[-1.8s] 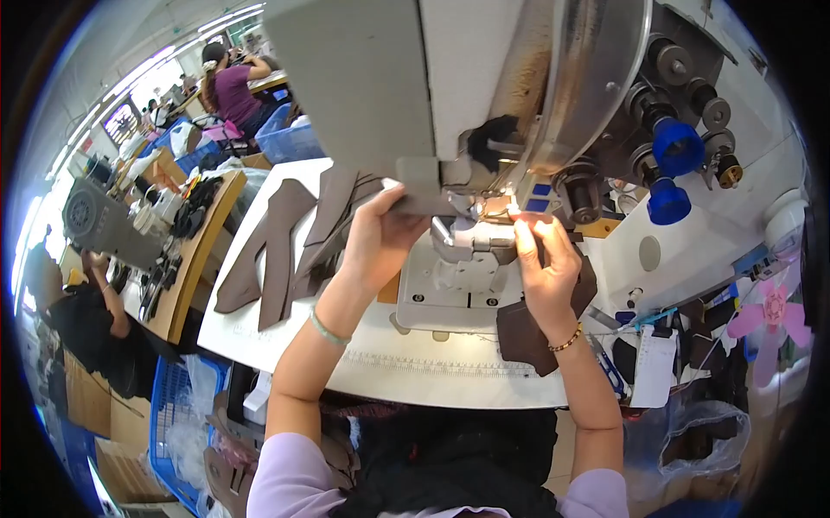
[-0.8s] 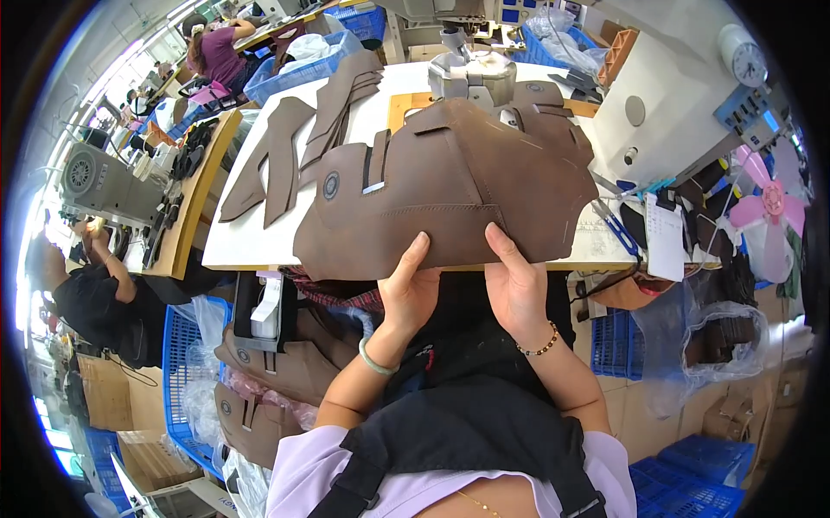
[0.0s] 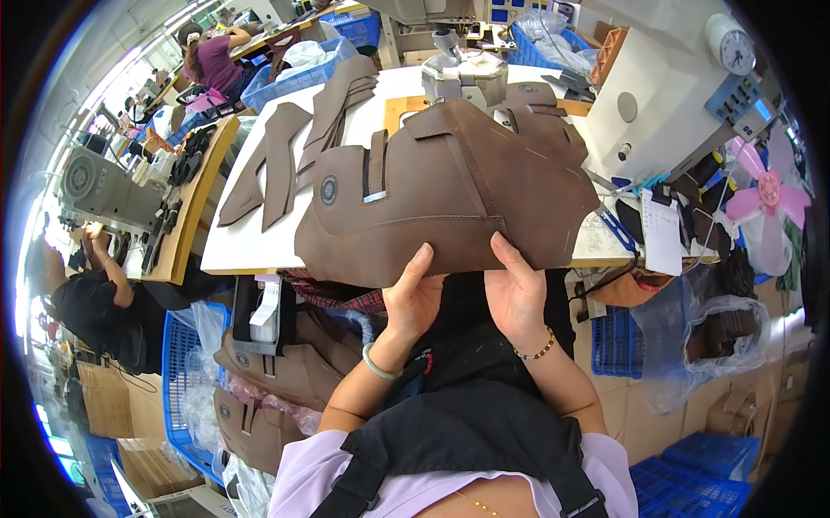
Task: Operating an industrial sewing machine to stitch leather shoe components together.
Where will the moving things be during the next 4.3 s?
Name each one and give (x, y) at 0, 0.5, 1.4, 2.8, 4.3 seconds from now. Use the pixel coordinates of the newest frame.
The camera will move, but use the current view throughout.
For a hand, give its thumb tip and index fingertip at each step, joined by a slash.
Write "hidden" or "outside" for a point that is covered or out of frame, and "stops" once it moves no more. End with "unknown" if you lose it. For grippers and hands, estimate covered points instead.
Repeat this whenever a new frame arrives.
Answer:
stitched brown leather shoe upper: (447, 194) (454, 196) (448, 169) (444, 181) (451, 188)
left hand: (421, 250)/(425, 220) (408, 252)/(418, 222) (344, 221)/(348, 192) (395, 230)/(419, 202) (409, 230)/(435, 205)
right hand: (498, 239)/(505, 209) (508, 239)/(512, 204) (536, 225)/(527, 198) (529, 202)/(498, 182) (495, 209)/(467, 195)

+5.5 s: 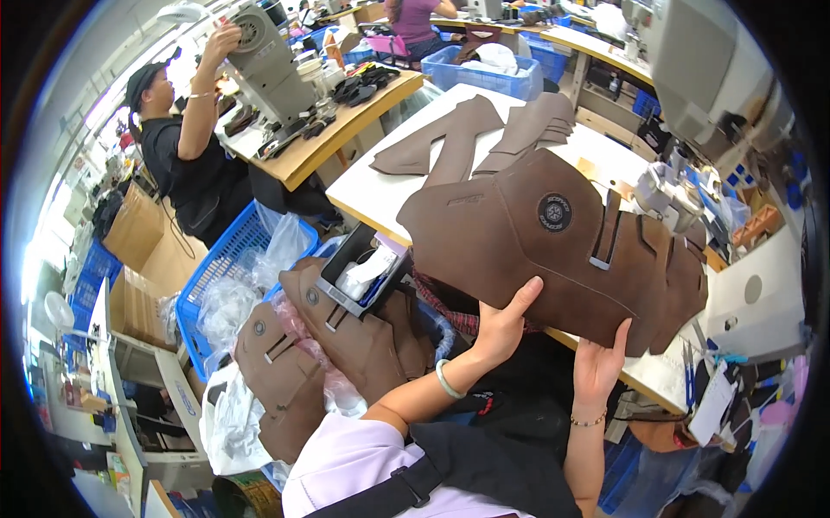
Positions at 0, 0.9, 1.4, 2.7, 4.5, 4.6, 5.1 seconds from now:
stitched brown leather shoe upper: (551, 246) (530, 178) (339, 262) (363, 330) (490, 314) stops
long curved brown leather strip: (525, 129) (525, 129) (525, 129) (525, 129) (569, 236) (560, 247) (565, 244)
brown leather panel with round badge: (687, 278) (687, 278) (687, 278) (687, 278) (685, 288) (709, 303) (657, 288)
left hand: (533, 281)/(529, 255) (485, 153)/(474, 141) (228, 229)/(245, 213) (310, 270)/(294, 257) (596, 202)/(606, 180) (599, 206)/(621, 184) (570, 171)/(570, 162)
right hand: (630, 326)/(620, 300) (568, 327)/(569, 314) (456, 345)/(443, 328) (391, 282)/(388, 270) (737, 231)/(743, 232) (752, 256)/(756, 251) (682, 250)/(684, 251)

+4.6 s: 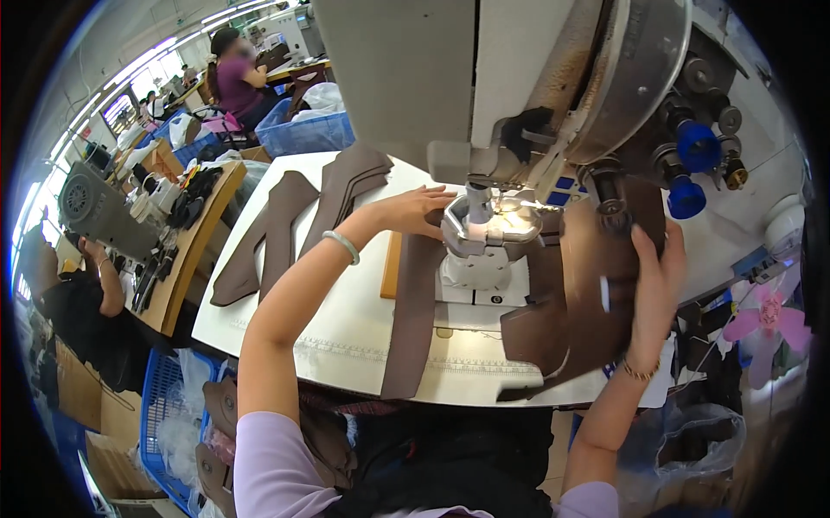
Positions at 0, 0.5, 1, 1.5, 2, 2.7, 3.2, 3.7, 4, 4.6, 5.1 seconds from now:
long curved brown leather strip: (415, 295) (413, 299) (408, 338) (391, 313) (469, 314) (478, 316) stops
brown leather panel with round badge: (599, 291) (520, 316) (517, 324) (518, 321) (524, 320) (537, 315) (540, 312) (541, 312) (542, 314) (535, 318) (533, 313)
left hand: (442, 235)/(460, 197) (388, 223)/(387, 210) (415, 274)/(425, 262) (388, 250)/(389, 244) (462, 232)/(460, 204) (471, 226)/(463, 207) (475, 221)/(473, 201) (476, 219)/(472, 195) (476, 220)/(473, 196) (474, 225)/(471, 204) (473, 216)/(470, 194)
right hand: (637, 230)/(642, 215) (532, 271)/(539, 266) (517, 279)/(537, 274) (516, 275)/(535, 267) (524, 275)/(534, 263) (548, 260)/(540, 234) (547, 264)/(538, 238) (546, 262)/(540, 239) (547, 264)/(543, 243) (547, 265)/(542, 232) (544, 257)/(547, 229)

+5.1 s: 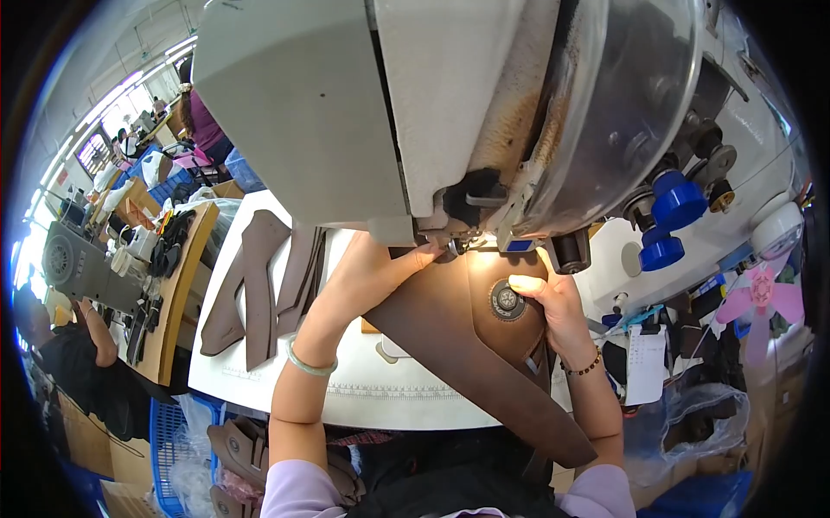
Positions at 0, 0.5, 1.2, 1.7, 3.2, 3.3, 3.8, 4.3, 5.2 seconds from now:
long curved brown leather strip: (454, 352) (455, 351) (453, 372) (438, 385) (460, 378) (461, 377) (468, 377) (469, 368) (473, 334)
brown leather panel with round badge: (514, 330) (513, 333) (511, 336) (510, 342) (519, 339) (521, 339) (525, 339) (526, 329) (526, 296)
left hand: (437, 251)/(432, 228) (428, 383)/(439, 314) (427, 347)/(443, 316) (419, 345)/(437, 319) (445, 338)/(455, 332) (444, 341)/(454, 332) (448, 342)/(458, 332) (450, 331)/(453, 325) (443, 302)/(454, 281)
right hand: (516, 279)/(518, 245) (512, 319)/(490, 272) (514, 322)/(487, 286) (514, 322)/(486, 285) (518, 307)/(498, 281) (517, 304)/(502, 281) (519, 299)/(509, 275) (515, 288)/(508, 264) (521, 239)/(524, 206)

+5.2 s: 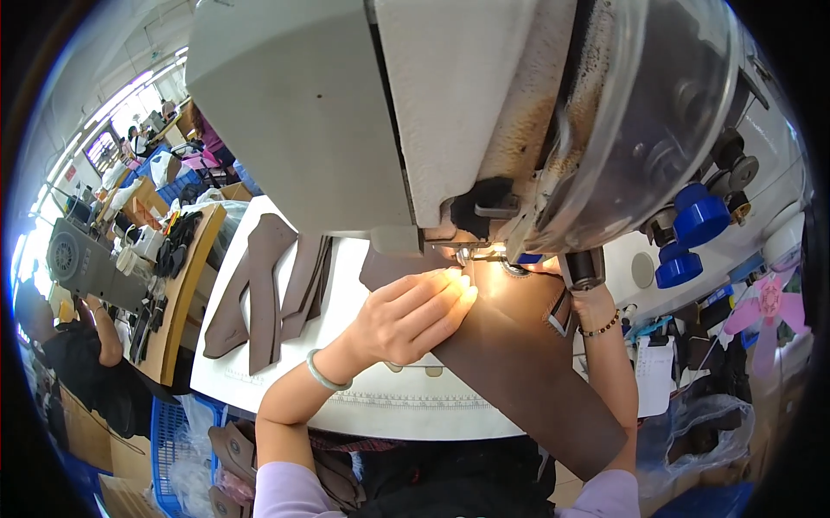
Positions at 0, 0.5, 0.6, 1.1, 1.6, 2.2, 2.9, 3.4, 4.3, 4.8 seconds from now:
long curved brown leather strip: (480, 347) (481, 332) (485, 333) (518, 320) (490, 355) (481, 344) (481, 343) (491, 345) (479, 343) (433, 344)
brown leather panel with round badge: (534, 308) (535, 300) (534, 300) (536, 302) (539, 305) (539, 310) (533, 309) (542, 303) (538, 315) (515, 330)
left hand: (450, 313)/(462, 292) (449, 309)/(466, 286) (449, 310)/(468, 287) (442, 302)/(453, 274) (460, 336)/(483, 310) (452, 324)/(475, 310) (444, 328)/(472, 312) (460, 331)/(490, 313) (460, 324)/(472, 292) (443, 318)/(458, 284)
right hand: (531, 249)/(535, 215) (528, 247)/(544, 209) (526, 252)/(538, 215) (533, 265)/(518, 236) (531, 267)/(516, 258) (526, 277)/(517, 258) (528, 286)/(508, 251) (538, 280)/(525, 233) (531, 291)/(527, 253) (529, 332)/(506, 283)

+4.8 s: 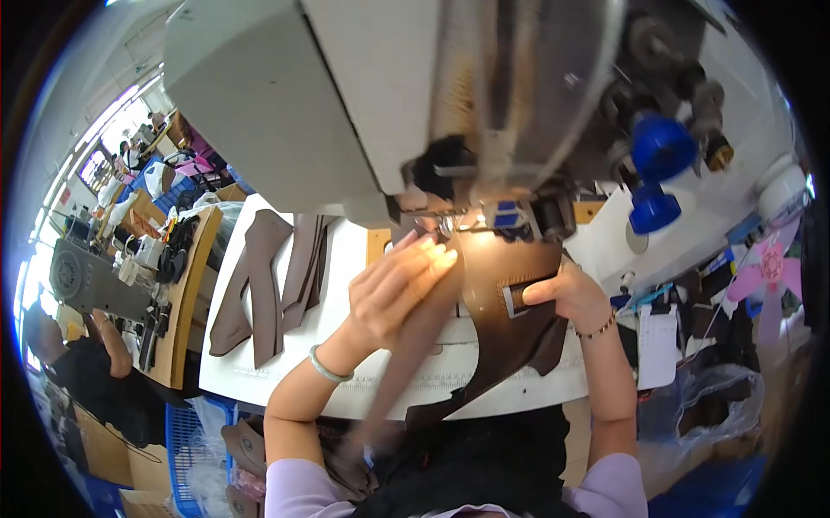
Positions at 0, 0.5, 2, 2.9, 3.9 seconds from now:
long curved brown leather strip: (425, 317) (434, 321) (441, 320) (438, 314) (432, 299)
brown leather panel with round badge: (508, 300) (506, 293) (517, 299) (522, 303) (515, 281)
left hand: (434, 291)/(445, 256) (443, 317)/(459, 293) (450, 305)/(457, 299) (452, 307)/(462, 302) (437, 285)/(448, 269)
right hand: (522, 301)/(496, 254) (522, 299)/(497, 272) (534, 351)/(520, 301) (536, 361)/(517, 312) (519, 338)/(508, 294)

